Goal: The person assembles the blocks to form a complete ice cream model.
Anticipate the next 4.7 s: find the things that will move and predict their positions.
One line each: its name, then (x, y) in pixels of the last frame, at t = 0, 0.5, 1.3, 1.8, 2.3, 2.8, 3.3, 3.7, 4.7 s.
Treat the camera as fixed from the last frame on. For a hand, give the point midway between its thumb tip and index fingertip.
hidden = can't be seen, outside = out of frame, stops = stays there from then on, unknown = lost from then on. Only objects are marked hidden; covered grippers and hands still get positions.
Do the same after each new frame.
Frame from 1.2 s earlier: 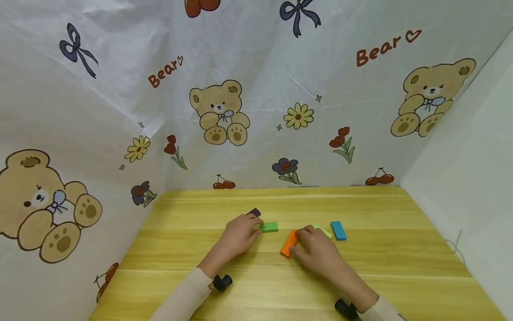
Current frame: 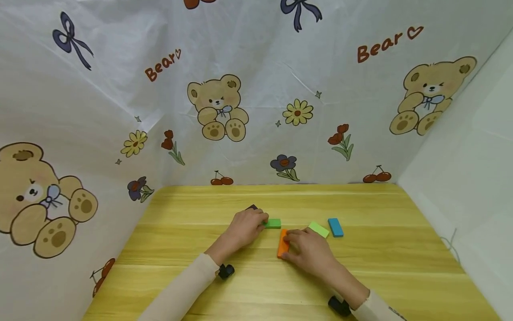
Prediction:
long orange block: (283, 243) (279, 255) (280, 262) stops
green block: (272, 224) (275, 224) (276, 224) (276, 224) (277, 229) (277, 235) (278, 240) stops
left hand: (269, 227) (272, 227) (272, 228) (273, 228) (274, 232) (274, 239) (274, 243) (275, 244) (278, 247)
right hand: (286, 249) (282, 259) (284, 254) (286, 226) (287, 231) (288, 238) (289, 242) (289, 243) (293, 239)

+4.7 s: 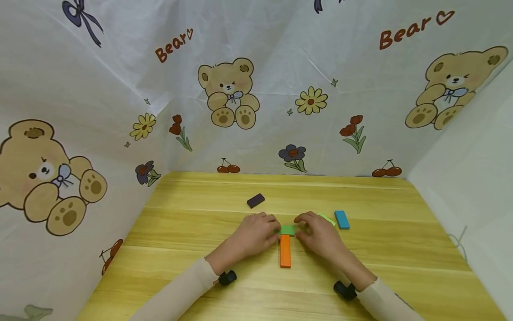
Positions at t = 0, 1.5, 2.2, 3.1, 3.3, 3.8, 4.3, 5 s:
light lime-green block: (328, 219) (323, 220) (313, 215) (290, 212) (287, 214) (283, 216) (283, 218) (283, 220)
left hand: (284, 236) (291, 247) stops
right hand: (299, 229) (332, 227) (323, 220) (299, 216) (296, 217) (292, 220) (292, 222) (295, 224)

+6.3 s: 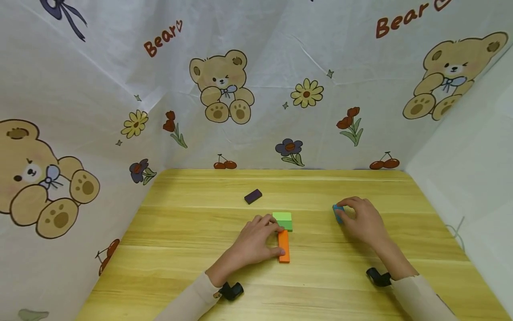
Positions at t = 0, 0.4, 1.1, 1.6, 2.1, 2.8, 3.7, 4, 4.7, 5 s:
blue block: (338, 213) (339, 213) (340, 213) (334, 208) (326, 204) (308, 200) (285, 203) (281, 203) stops
right hand: (341, 211) (346, 216) (344, 219) (342, 213) (336, 208) (317, 203) (293, 204) (289, 204) stops

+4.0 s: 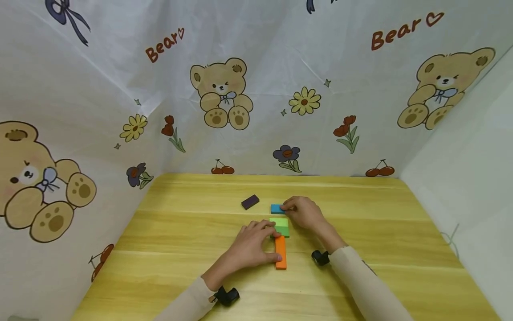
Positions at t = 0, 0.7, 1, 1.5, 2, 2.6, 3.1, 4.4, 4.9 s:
right hand: (286, 210) (284, 212) (284, 212) (285, 213) (288, 215) (287, 214) (285, 216) (282, 233) (282, 233)

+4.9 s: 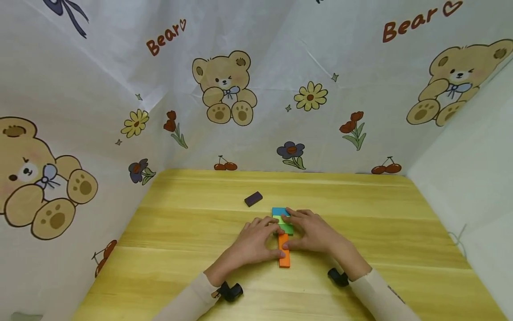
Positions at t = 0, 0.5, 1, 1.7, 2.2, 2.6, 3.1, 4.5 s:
dark purple block: (253, 199) (253, 199) (255, 198) (253, 194) (261, 189) (271, 189) (279, 195) (282, 203)
left hand: (288, 244) (269, 213) (253, 202) (251, 196) (259, 190) (268, 191) (275, 197) (277, 204)

